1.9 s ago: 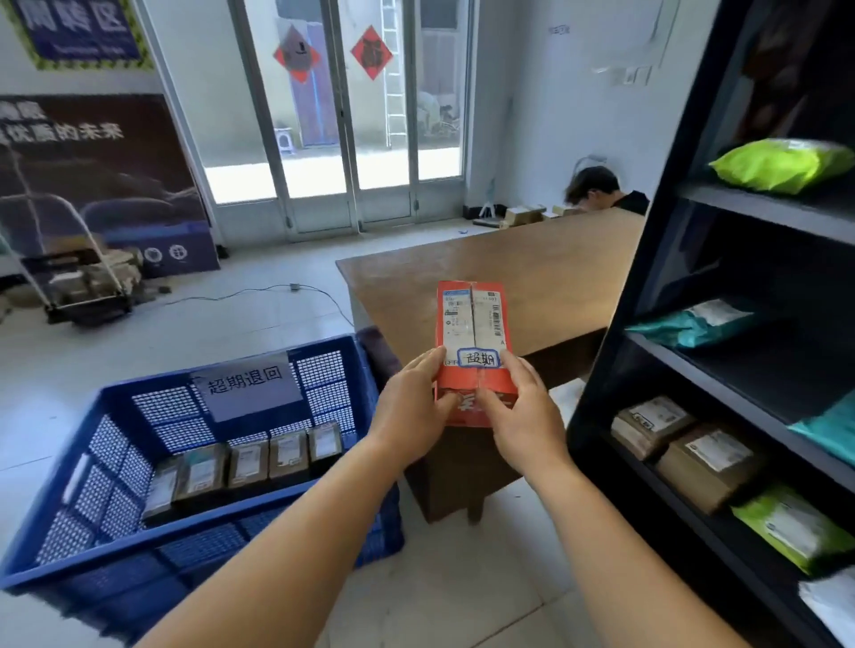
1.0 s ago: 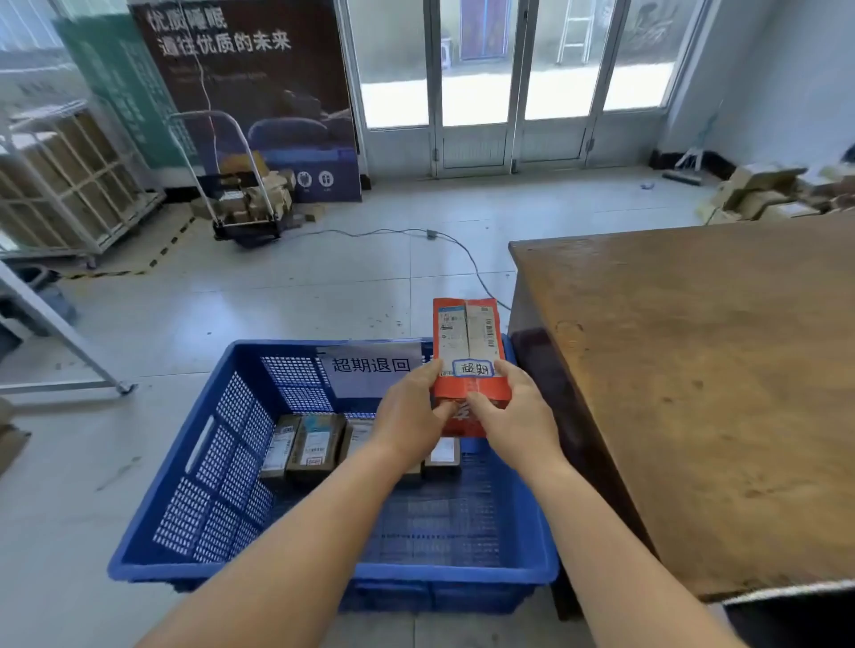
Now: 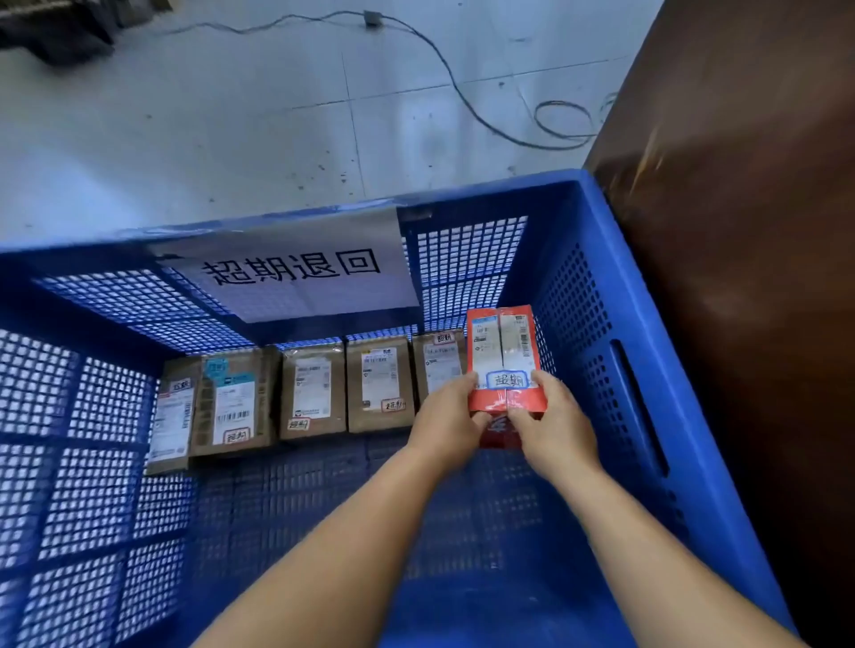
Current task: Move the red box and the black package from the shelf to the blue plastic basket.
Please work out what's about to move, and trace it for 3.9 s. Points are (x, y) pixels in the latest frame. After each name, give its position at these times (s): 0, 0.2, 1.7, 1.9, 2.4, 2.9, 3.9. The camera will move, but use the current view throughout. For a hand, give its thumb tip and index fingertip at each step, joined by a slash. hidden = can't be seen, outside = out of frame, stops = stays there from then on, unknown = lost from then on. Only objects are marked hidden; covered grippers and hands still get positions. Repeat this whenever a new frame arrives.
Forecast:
left hand: (490, 414)/(479, 372) (486, 401)/(481, 373) (455, 403)/(441, 345) (453, 397)/(417, 300) unknown
right hand: (515, 402)/(532, 365) (510, 397)/(525, 366) (494, 395)/(519, 338) (527, 377)/(560, 289) unknown

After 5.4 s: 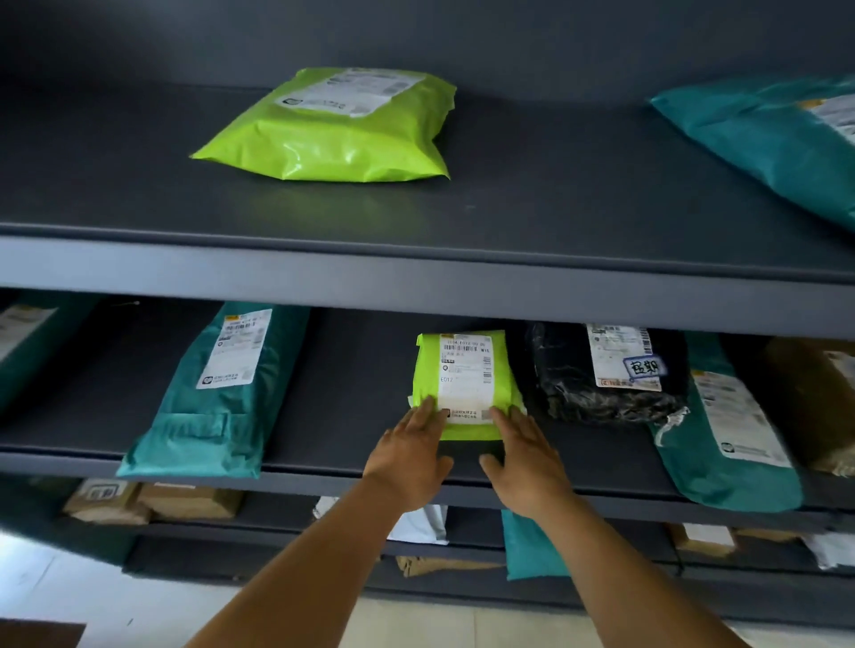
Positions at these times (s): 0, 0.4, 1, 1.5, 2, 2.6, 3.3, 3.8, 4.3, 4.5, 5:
black plastic package: (608, 371) (608, 371) (617, 362) (614, 367) (571, 392) outside hidden hidden hidden hidden hidden
left hand: (448, 452)/(443, 401) (451, 468)/(435, 419) (594, 417)/(553, 342) (595, 424)/(555, 346) (547, 470)/(495, 378) outside unknown
right hand: (480, 449)/(492, 400) (486, 472)/(491, 417) (624, 389)/(674, 341) (623, 405)/(658, 351) (577, 449)/(616, 379) outside unknown

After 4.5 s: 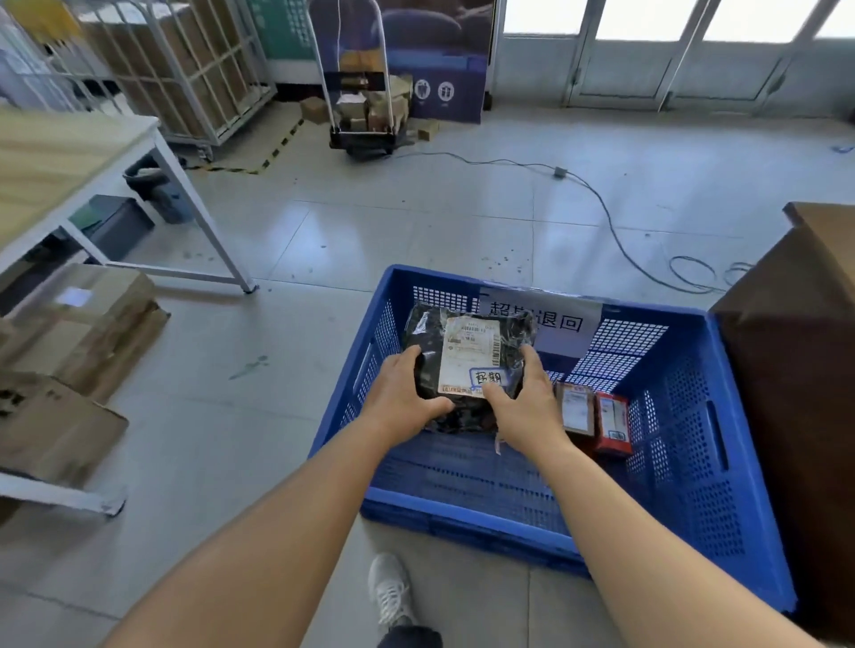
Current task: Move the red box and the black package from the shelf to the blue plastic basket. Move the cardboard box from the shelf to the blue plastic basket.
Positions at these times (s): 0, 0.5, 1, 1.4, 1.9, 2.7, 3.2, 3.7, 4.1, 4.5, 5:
black plastic package: (466, 365) (435, 383) (426, 440) (417, 450) (414, 447) (425, 434) hidden hidden hidden hidden hidden
left hand: (452, 401)/(417, 345) (420, 407)/(404, 365) (412, 461)/(400, 423) (403, 468)/(397, 432) (403, 455)/(400, 418) (471, 372)/(462, 317) (676, 473)/(695, 377) outside unknown
right hand: (487, 379)/(525, 339) (449, 385)/(480, 372) (435, 440)/(455, 436) (425, 451)/(441, 444) (429, 442)/(448, 432) (507, 376)/(544, 342) (739, 498)/outside unknown

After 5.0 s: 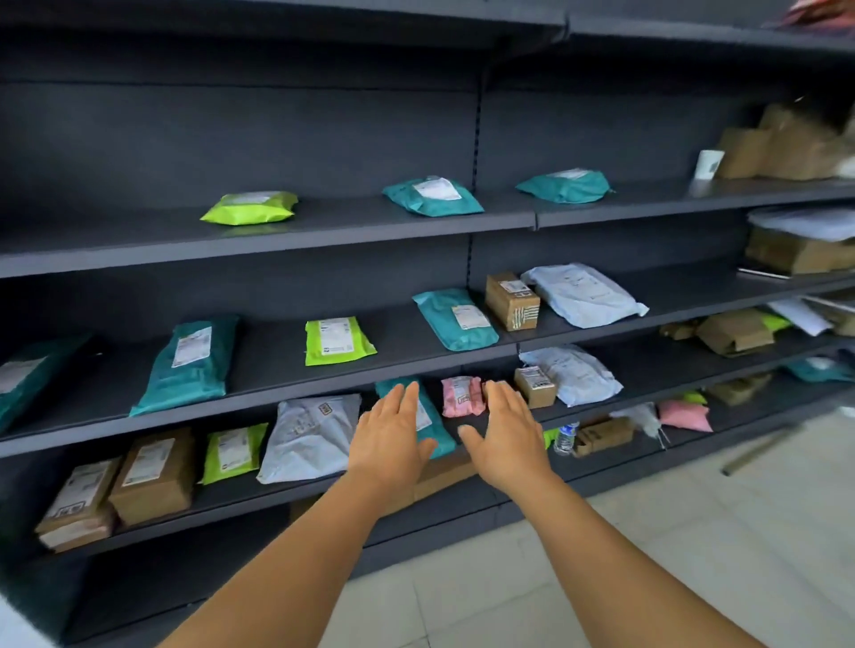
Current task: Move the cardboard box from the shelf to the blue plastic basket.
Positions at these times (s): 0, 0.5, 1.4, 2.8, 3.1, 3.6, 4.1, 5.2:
small cardboard box: (512, 302) (512, 302) (512, 302) (515, 295) (496, 287) (420, 319) (263, 463) hidden
left hand: (434, 431)/(409, 372) (479, 360)/(456, 322) (475, 339)/(456, 320) (520, 304)/(504, 289) (508, 297)/(495, 287) (439, 339)/(422, 326) (306, 504)/(268, 485) unknown
right hand: (462, 420)/(490, 374) (510, 355)/(533, 328) (483, 332)/(484, 318) (530, 301)/(530, 287) (515, 293)/(514, 277) (446, 328)/(438, 307) (311, 471)/(283, 440) unknown

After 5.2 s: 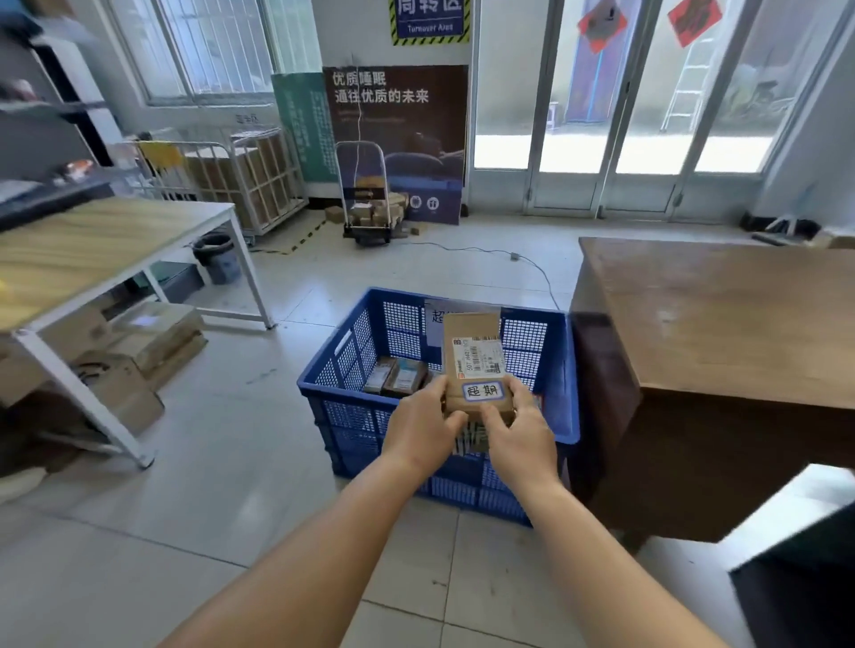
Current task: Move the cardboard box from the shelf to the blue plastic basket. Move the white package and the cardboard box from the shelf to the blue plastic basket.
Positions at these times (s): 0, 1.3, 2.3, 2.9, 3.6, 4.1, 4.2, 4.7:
small cardboard box: (476, 370) (402, 291) (410, 404) (409, 419) (411, 357) hidden hidden hidden
left hand: (466, 412)/(462, 381) (395, 301)/(392, 294) (398, 413)/(400, 407) (398, 431)/(402, 422) (412, 362)/(409, 347) (428, 298)/(428, 281) (432, 292)/(433, 275) (477, 273)/(489, 253)
right hand: (488, 399)/(504, 369) (403, 303)/(409, 296) (409, 413)/(414, 410) (404, 432)/(413, 426) (422, 362)/(431, 350) (441, 302)/(461, 292) (445, 294)/(467, 284) (488, 283)/(522, 274)

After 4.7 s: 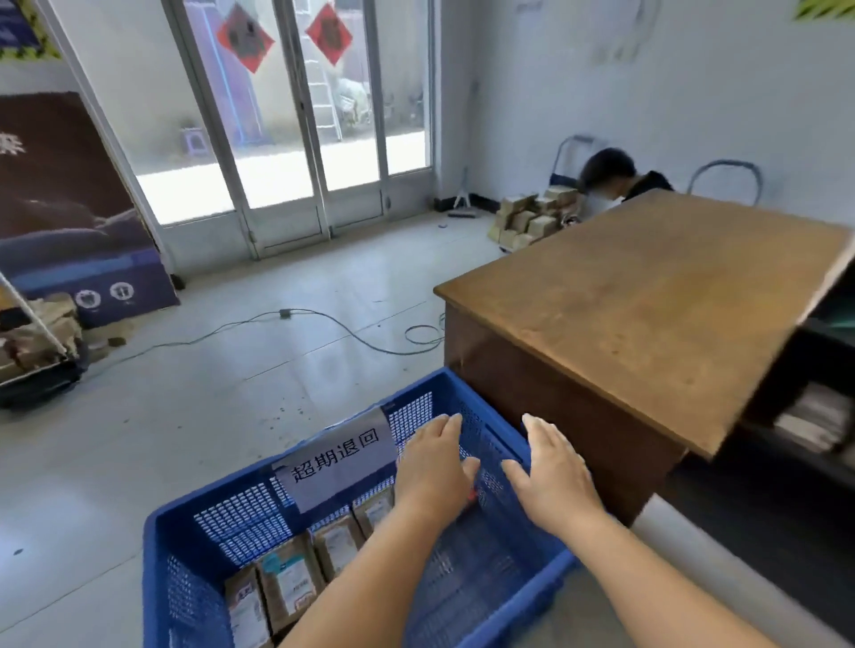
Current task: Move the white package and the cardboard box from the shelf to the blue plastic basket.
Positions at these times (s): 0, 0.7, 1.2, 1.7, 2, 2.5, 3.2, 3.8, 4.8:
left hand: (477, 446)/(456, 399) outside outside unknown
right hand: (505, 452)/(529, 406) outside outside unknown

